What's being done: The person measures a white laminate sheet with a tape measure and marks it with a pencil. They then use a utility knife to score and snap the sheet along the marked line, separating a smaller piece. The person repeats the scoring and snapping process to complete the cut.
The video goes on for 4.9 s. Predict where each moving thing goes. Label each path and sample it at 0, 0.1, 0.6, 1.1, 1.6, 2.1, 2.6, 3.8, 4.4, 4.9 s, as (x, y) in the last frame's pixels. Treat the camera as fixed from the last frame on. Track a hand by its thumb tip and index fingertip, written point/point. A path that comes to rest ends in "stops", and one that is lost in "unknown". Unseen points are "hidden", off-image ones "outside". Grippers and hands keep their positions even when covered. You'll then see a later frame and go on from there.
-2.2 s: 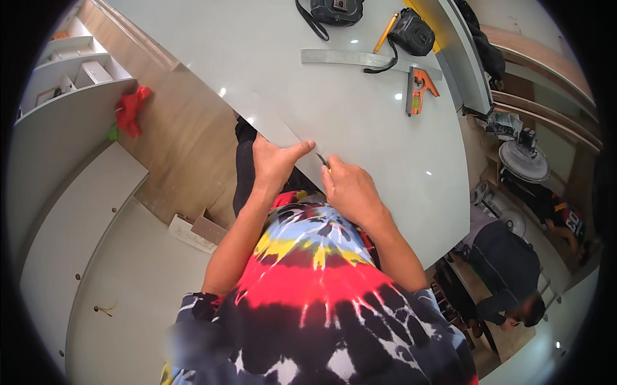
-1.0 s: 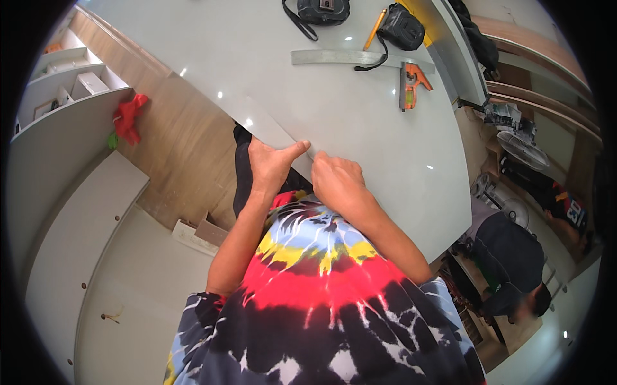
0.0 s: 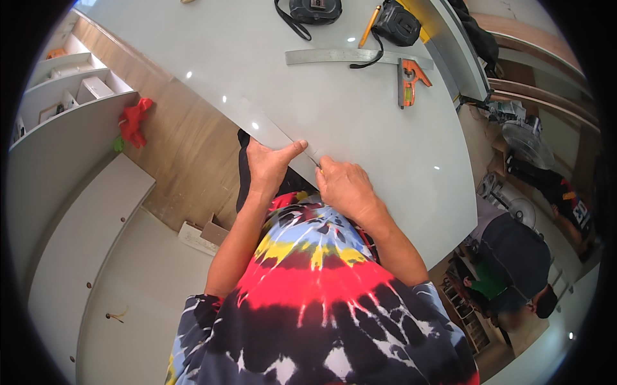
yellow and black utility knife: (318, 165) (318, 163) (314, 162) (316, 161) (345, 149) (342, 197) (347, 193) (333, 246) (343, 249) (366, 223)
left hand: (302, 142)/(287, 127) (303, 142)/(288, 127) (302, 142)/(288, 127) (303, 142)/(289, 126) (276, 141)/(263, 135) (340, 172)/(330, 155) (345, 177)/(335, 164) (329, 194)/(345, 182) stops
right hand: (320, 170)/(328, 173) (319, 170)/(328, 173) (319, 171)/(325, 173) (318, 167)/(326, 170) (342, 148)/(342, 159) (342, 191)/(340, 201) (346, 193)/(342, 202) (348, 197)/(344, 207) (347, 202)/(345, 211) (352, 203)/(346, 209)

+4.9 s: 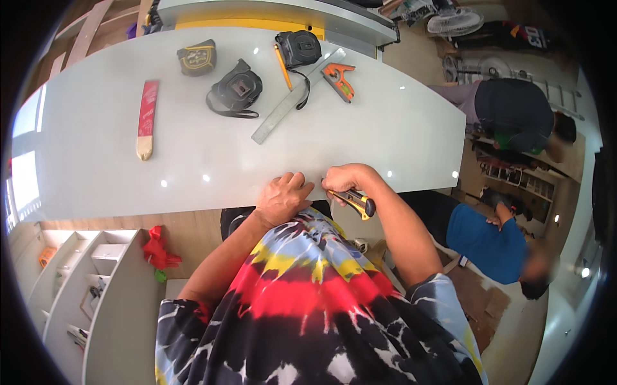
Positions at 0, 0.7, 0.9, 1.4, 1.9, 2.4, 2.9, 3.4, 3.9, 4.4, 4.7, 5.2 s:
yellow and black utility knife: (352, 199) (352, 189) (354, 191) (357, 186) (363, 190) (364, 190) (360, 189) (360, 188) (361, 189) (366, 192) stops
large white laminate sheet: (258, 133) (258, 133) (258, 133) (258, 133) (258, 133) (258, 133) (258, 133) (265, 114) (259, 113) (254, 115) (251, 121) (233, 118)
left hand: (308, 205)/(312, 187) (307, 202)/(309, 185) (308, 202)/(308, 184) (305, 201)/(302, 186) (284, 199)/(279, 192) outside outside (222, 170)/(200, 177) (221, 165)/(198, 166) (227, 170)/(210, 172) (295, 169)/(274, 169) (294, 168)/(276, 170)
right hand: (330, 194)/(329, 201) (327, 186)/(333, 193) (329, 185)/(336, 192) (341, 159)/(345, 168) (349, 158)/(346, 165) (341, 157)/(340, 161) (341, 154)/(339, 157) (347, 152)/(346, 157) (351, 154)/(348, 159) (352, 160)/(347, 162) (352, 164)/(348, 168) (348, 166)/(345, 169)

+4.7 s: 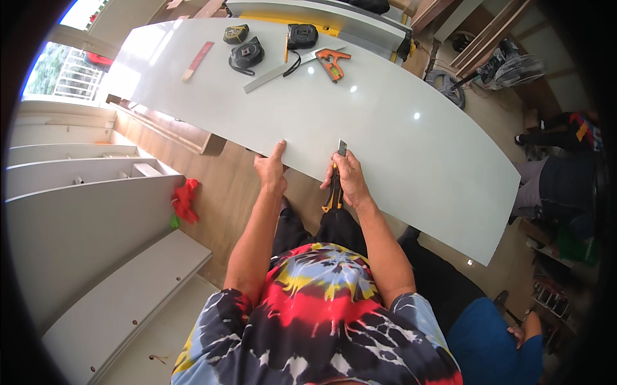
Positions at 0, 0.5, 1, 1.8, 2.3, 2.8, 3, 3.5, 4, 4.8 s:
yellow and black utility knife: (335, 181) (333, 178) (313, 115) (316, 73) (307, 77) (303, 76) (301, 75) stops
small yellow and black tape measure: (236, 35) (236, 35) (236, 35) (236, 35) (236, 35) (236, 35) (238, 32) (189, 108) (211, 143) (298, 161)
large white laminate sheet: (273, 97) (261, 93) stops
left hand: (284, 142)/(273, 141) (282, 140)/(273, 141) (267, 135)/(264, 140) (242, 122)/(244, 125) (234, 120)/(240, 127) (238, 184)/(239, 187) (236, 174)/(237, 175) (174, 116)/(193, 110) (211, 131)/(223, 144) (171, 121)/(180, 114)
right hand: (335, 153)/(333, 159) (330, 153)/(330, 159) (300, 96)/(301, 96) (312, 60)/(318, 60) (305, 69)/(311, 64) (252, 64)/(253, 58) (235, 43)/(241, 27) (175, 115)/(196, 89) (205, 140)/(218, 139) (296, 157)/(300, 159)

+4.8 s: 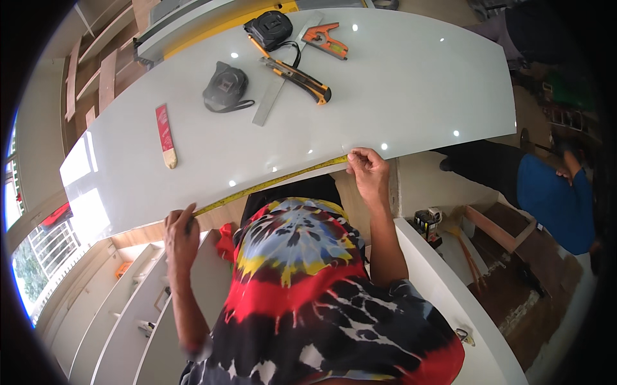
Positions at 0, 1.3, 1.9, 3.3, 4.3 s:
small yellow and black tape measure: (359, 159) (365, 117) (409, 72) (413, 66) (413, 66)
black tape measure with green blade: (226, 88) (226, 88) (226, 88) (203, 115) (247, 221)
black tape measure with wrist strap: (269, 29) (269, 29) (249, 19) (272, 24) (272, 24)
left hand: (194, 219)/(195, 205) (352, 98)/(343, 67) (251, 13)/(255, 9) (170, 113)/(213, 79) (245, 233)/(254, 206)
right hand: (348, 155)/(349, 153) (375, 101)/(368, 94) (414, 63)/(416, 73) (412, 88)/(408, 87) (284, 197)/(288, 190)

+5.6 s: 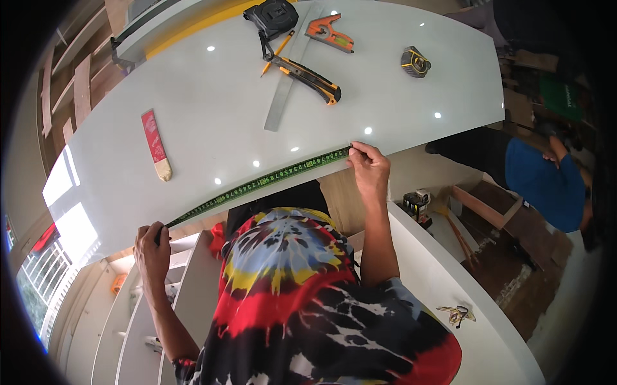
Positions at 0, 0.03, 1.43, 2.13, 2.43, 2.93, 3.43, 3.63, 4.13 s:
black tape measure with green blade: (156, 235) (156, 234) (160, 226) (164, 212) (163, 210) (163, 210) (161, 211) (162, 210) (158, 215)
left hand: (164, 229)/(162, 227) (164, 229)/(162, 227) (172, 219)/(166, 218) (175, 208)/(168, 211) (175, 207)/(169, 210) (177, 207)/(169, 210) (181, 203)/(167, 212) (182, 202)/(167, 211) (182, 200)/(166, 206)
right hand: (349, 151)/(351, 144) (350, 151)/(351, 145) (357, 147)/(357, 143) (363, 141)/(363, 137) (363, 140)/(362, 137) stops

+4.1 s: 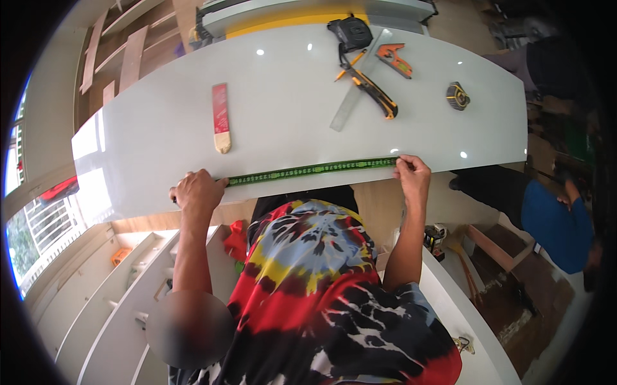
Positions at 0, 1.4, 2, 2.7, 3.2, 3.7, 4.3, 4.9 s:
yellow pencil: (350, 65) hidden (307, 109) (262, 166) (261, 165) (260, 165) (262, 167) (263, 169)
left hand: (226, 182)/(207, 184) (227, 178)/(215, 178) (222, 178)/(216, 177) (227, 175)/(217, 175) (236, 174)/(222, 175) (235, 176)/(224, 177) (238, 176)/(224, 180) (239, 177)/(222, 182)
right hand: (400, 161)/(400, 157) (339, 74)/(350, 73) (310, 128)/(304, 115) (248, 160)/(255, 165) (252, 163)/(257, 164) (251, 165)/(256, 165) stops

